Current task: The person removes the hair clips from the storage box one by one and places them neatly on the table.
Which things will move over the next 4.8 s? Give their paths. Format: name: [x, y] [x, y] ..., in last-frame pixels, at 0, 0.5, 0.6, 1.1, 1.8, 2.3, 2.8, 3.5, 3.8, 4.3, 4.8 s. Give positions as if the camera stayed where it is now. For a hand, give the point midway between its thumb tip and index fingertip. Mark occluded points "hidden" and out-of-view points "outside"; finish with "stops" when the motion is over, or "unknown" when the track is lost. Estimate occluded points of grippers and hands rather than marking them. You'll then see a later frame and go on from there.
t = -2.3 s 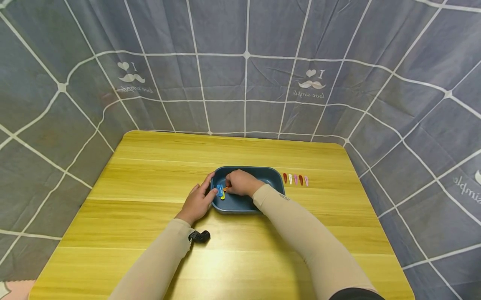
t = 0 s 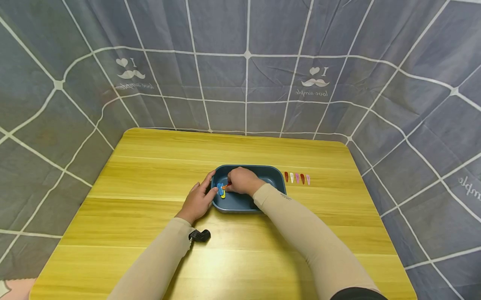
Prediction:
orange hair clip: [226, 187] [225, 186] [224, 186] [224, 187] [229, 178] [233, 172] [282, 149] [316, 174] [316, 177] stops
right hand: [226, 189] [226, 187] [225, 188] [222, 191] [222, 188] [232, 173] [276, 151] [315, 174] [313, 177] stops

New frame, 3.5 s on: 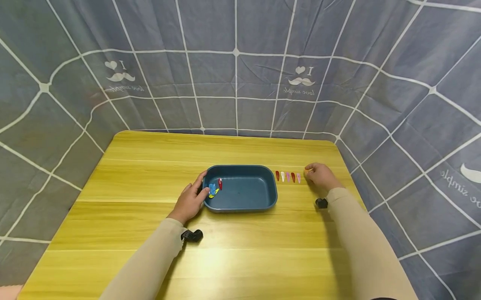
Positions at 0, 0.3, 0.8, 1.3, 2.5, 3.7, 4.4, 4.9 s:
right hand: [305, 173] [303, 175] [302, 177] [302, 177] [290, 162] [221, 173] [214, 184] [216, 189]

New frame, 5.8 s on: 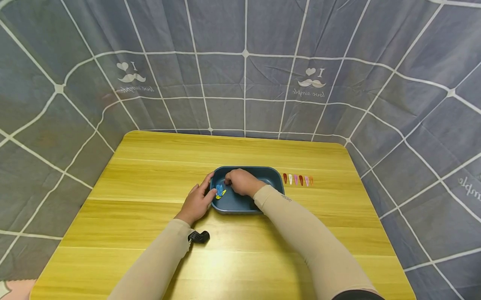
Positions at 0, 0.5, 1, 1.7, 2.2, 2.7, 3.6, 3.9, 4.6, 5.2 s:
red hair clip: hidden hidden hidden hidden hidden [235, 177] [272, 158] [289, 157] [316, 164] [317, 175]
right hand: [225, 184] [224, 185] [223, 184] [224, 184] [225, 182] [230, 179] [265, 158] [284, 158] [313, 165] [315, 177]

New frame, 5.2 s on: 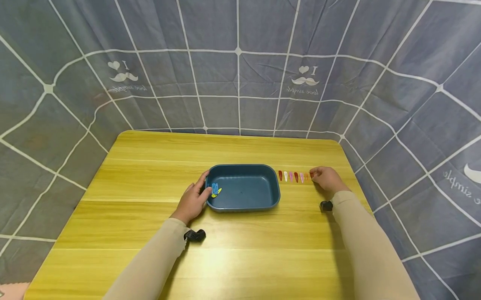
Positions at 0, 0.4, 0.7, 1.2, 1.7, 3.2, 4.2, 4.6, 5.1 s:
right hand: [309, 175] [310, 176] [309, 177] [309, 176] [309, 177] [253, 161] [225, 178] [221, 180] [218, 183]

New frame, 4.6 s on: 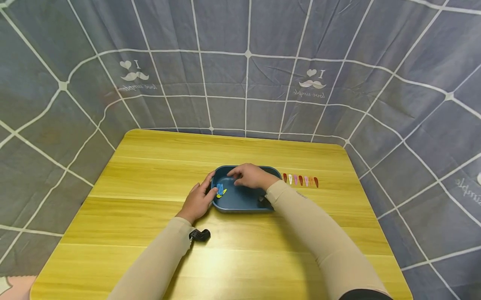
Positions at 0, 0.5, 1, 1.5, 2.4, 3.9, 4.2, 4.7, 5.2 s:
blue hair clip: [220, 188] [220, 188] [222, 190] [222, 191] [224, 189] [239, 173] [251, 168] [266, 161] [301, 152]
right hand: [228, 180] [224, 183] [220, 191] [219, 193] [221, 191] [233, 177] [244, 172] [263, 158] [296, 152]

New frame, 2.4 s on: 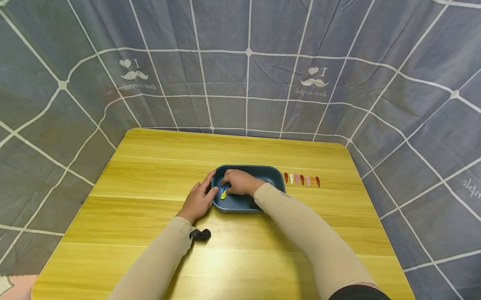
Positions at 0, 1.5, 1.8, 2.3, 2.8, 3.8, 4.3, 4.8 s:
blue hair clip: [223, 189] [239, 174] [251, 169] [267, 161] [303, 153] [326, 176] [325, 179] [324, 179]
right hand: [221, 191] [232, 177] [243, 172] [262, 158] [297, 152] [322, 175] stops

